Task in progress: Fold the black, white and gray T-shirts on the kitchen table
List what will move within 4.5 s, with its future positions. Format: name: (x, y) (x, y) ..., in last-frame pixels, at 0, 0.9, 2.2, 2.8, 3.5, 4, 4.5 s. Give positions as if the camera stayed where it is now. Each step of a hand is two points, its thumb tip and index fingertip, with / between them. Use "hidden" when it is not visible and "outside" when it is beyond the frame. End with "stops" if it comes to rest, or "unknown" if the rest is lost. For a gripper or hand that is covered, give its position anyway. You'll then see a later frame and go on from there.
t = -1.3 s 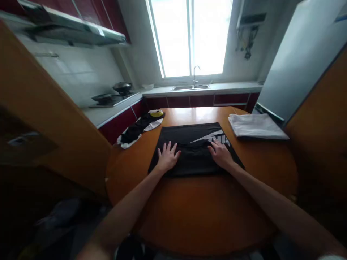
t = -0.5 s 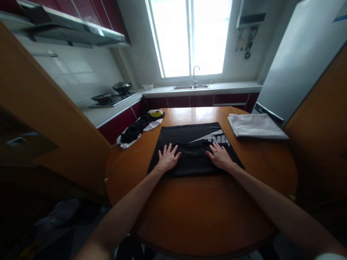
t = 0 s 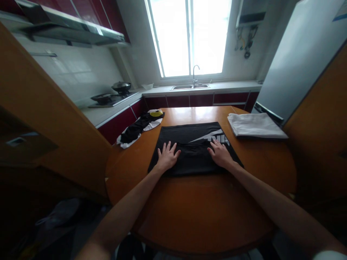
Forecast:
left hand: (180, 151)/(176, 144) (150, 179)/(156, 174) stops
right hand: (209, 148)/(210, 143) (243, 170)/(233, 167) (244, 171)/(236, 168) (244, 171)/(237, 168) (244, 171)/(237, 168) (244, 171)/(236, 166) (244, 171)/(235, 166)

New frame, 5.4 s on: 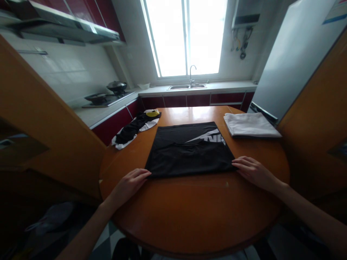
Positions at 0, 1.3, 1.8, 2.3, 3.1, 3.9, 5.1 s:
black T-shirt with white Nike logo: (189, 149) (189, 149) (189, 150) (188, 162) (187, 162) (189, 162) (186, 162)
left hand: (147, 179)/(152, 175) (147, 179)/(152, 175) (144, 178)/(149, 177) (127, 184)/(131, 183) (151, 149)/(150, 148) (188, 156)/(187, 147) (153, 151)/(148, 153)
right hand: (239, 170)/(231, 166) (238, 169)/(231, 167) (239, 168)/(234, 168) (253, 165)/(251, 165) (218, 137)/(216, 138) (189, 153)/(191, 144) (202, 142)/(202, 138)

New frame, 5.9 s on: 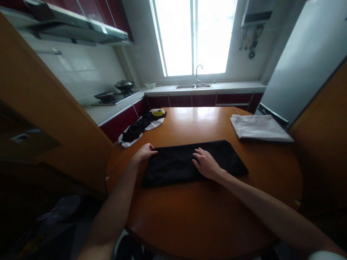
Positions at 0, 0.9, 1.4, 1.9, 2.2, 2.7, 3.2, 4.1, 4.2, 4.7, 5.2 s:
black T-shirt with white Nike logo: (191, 163) (191, 163) (194, 158) (208, 159) (209, 160) (220, 157) (220, 155) stops
left hand: (159, 153)/(153, 150) (160, 151)/(158, 149) (173, 144)/(171, 139) (185, 144)/(189, 142) (184, 143)/(185, 141) (201, 167)/(207, 161) (206, 160)/(211, 155) (210, 156)/(212, 152) (210, 157)/(213, 153) (211, 164)/(218, 158) (212, 175)/(224, 166)
right hand: (193, 160)/(192, 155) (192, 160)/(190, 156) (181, 161)/(178, 158) (189, 156)/(188, 155) (199, 152)/(196, 150) (226, 147)/(223, 144) (232, 149)/(228, 146) (229, 143)/(228, 140) (229, 144)/(228, 141) (230, 145)/(230, 142) (221, 137)/(220, 130)

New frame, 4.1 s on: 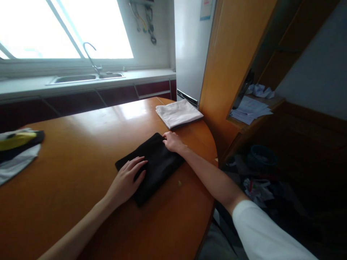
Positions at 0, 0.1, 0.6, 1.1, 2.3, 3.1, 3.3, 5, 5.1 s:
black T-shirt with white Nike logo: (153, 164) (153, 165) (152, 162) (149, 170) (149, 170) (152, 171) (153, 170) hidden (182, 98)
left hand: (147, 171)/(149, 162) (147, 171)/(149, 163) (150, 180)/(156, 167) (156, 191)/(164, 172) (141, 163)/(139, 152) (142, 162)/(140, 152) (141, 161)/(140, 152) (133, 159)/(137, 153) (133, 160)/(137, 154)
right hand: (163, 141)/(162, 138) (163, 142)/(162, 139) (165, 143)/(163, 139) (152, 140)/(147, 133) (151, 149)/(149, 140) (165, 147)/(170, 148) (164, 147)/(170, 148) unknown

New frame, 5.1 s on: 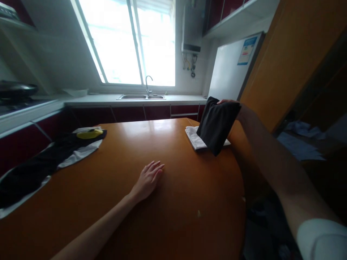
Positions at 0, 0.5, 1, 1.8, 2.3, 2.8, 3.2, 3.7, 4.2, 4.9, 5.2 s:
black T-shirt with white Nike logo: (217, 125) (204, 121) (204, 127) (206, 136) (208, 133) (208, 134) (209, 137) stops
left hand: (161, 170)/(164, 165) (160, 174)/(164, 167) (159, 176)/(164, 166) (161, 176)/(165, 168) (162, 176)/(165, 167) (162, 176)/(165, 168) (162, 177)/(165, 168) (162, 177)/(165, 168) (163, 176)/(165, 168) (163, 178)/(166, 171) (161, 177)/(164, 174)
right hand: (219, 104)/(217, 111) (208, 109)/(207, 111) unknown

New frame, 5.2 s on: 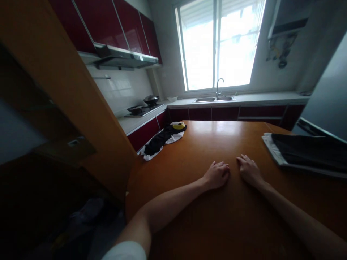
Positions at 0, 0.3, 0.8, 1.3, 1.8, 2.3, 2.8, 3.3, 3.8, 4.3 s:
black T-shirt with yellow print: (162, 138) (162, 138) (162, 138) (168, 133) (193, 146) (200, 148) (210, 152) (215, 153) (221, 191) (213, 162)
left hand: (229, 174)/(232, 173) (224, 168)/(227, 167) (161, 145)/(156, 141) (159, 143)/(158, 135) (215, 161)/(222, 158) (188, 148)/(189, 147) (205, 154)/(205, 156) (173, 143)/(175, 142) (175, 176)/(174, 168) (180, 144)/(183, 141)
right hand: (242, 164)/(237, 159) (242, 164)/(237, 159) (242, 164)/(238, 159) (241, 164)/(238, 159) (242, 159)/(239, 153) (224, 170)/(220, 161) (233, 163)/(231, 158) (270, 159)/(266, 157) (285, 200)/(277, 188) (262, 147)/(258, 145)

